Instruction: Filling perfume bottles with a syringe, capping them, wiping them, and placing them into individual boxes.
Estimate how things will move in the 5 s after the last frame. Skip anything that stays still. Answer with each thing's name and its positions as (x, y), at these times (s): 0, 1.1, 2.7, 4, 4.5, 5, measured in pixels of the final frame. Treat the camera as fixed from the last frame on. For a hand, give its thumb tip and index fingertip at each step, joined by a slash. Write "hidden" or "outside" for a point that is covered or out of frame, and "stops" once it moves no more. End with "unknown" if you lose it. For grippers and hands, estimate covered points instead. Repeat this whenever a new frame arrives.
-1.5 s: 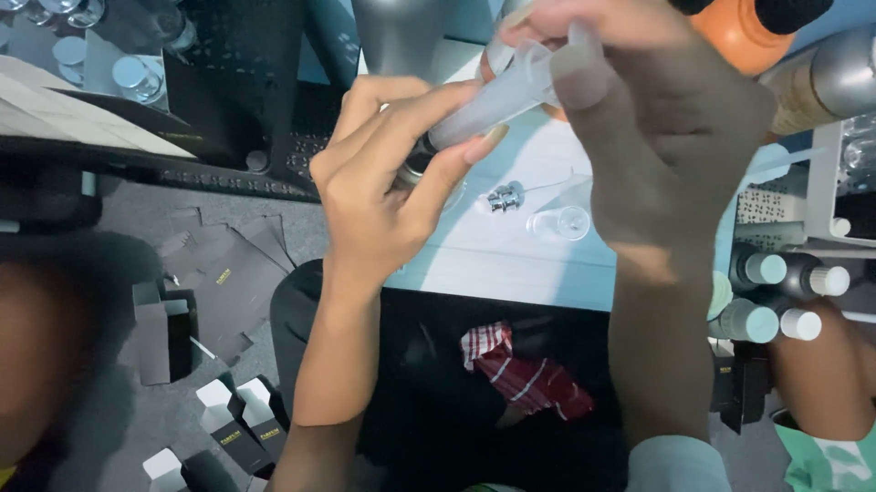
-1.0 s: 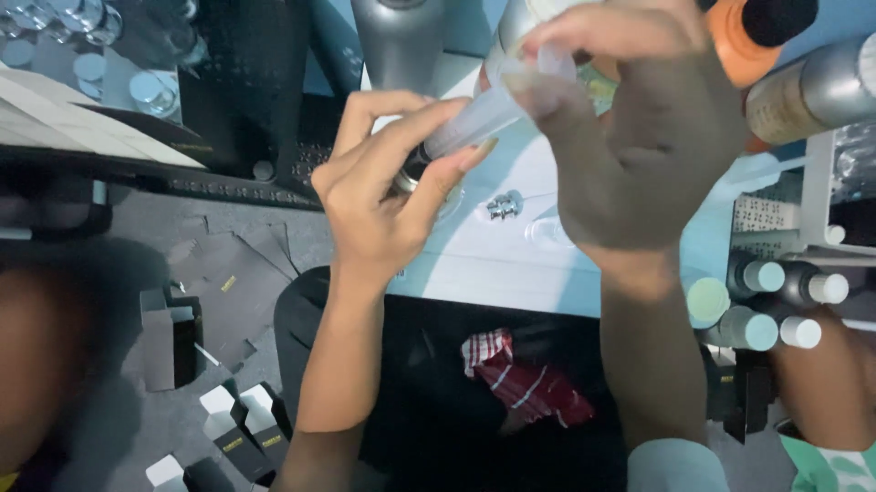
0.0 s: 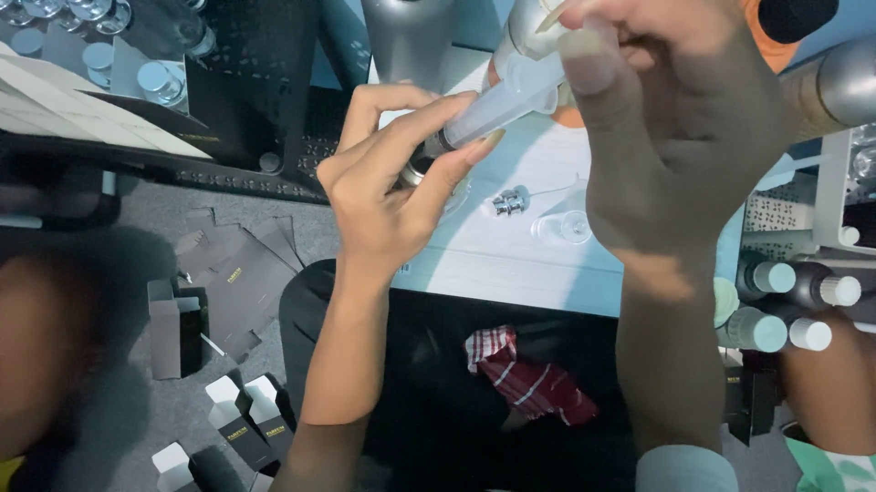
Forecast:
large clear plastic syringe: (509, 98) (514, 98) (526, 93) stops
right hand: (576, 56)/(595, 18) (586, 67)/(619, 23) (617, 55)/outside (580, 127)/(608, 103) (596, 139)/(624, 118) (608, 140)/(634, 121)

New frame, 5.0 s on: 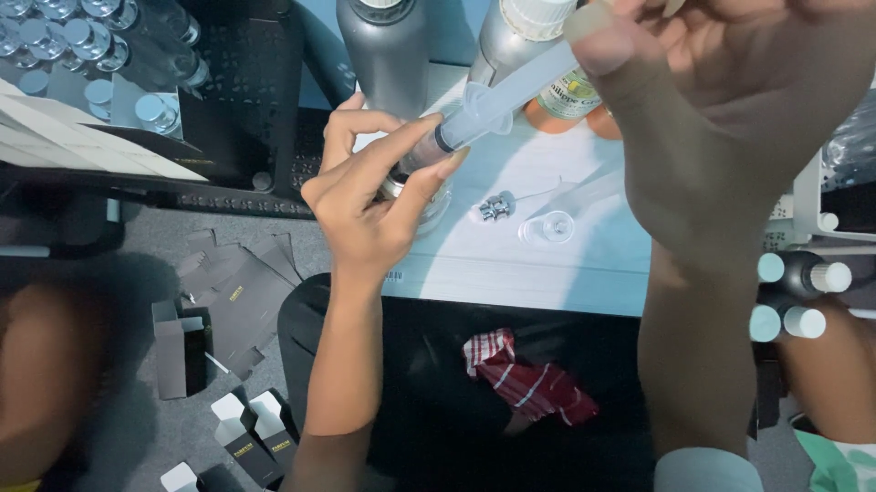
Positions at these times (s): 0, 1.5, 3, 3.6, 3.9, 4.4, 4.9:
right hand: (580, 143)/(601, 124) (602, 162)/(625, 147) (669, 36)/outside (671, 19)/(686, 5) (683, 17)/(669, 10) (695, 13)/(689, 15) (713, 25)/(691, 26)

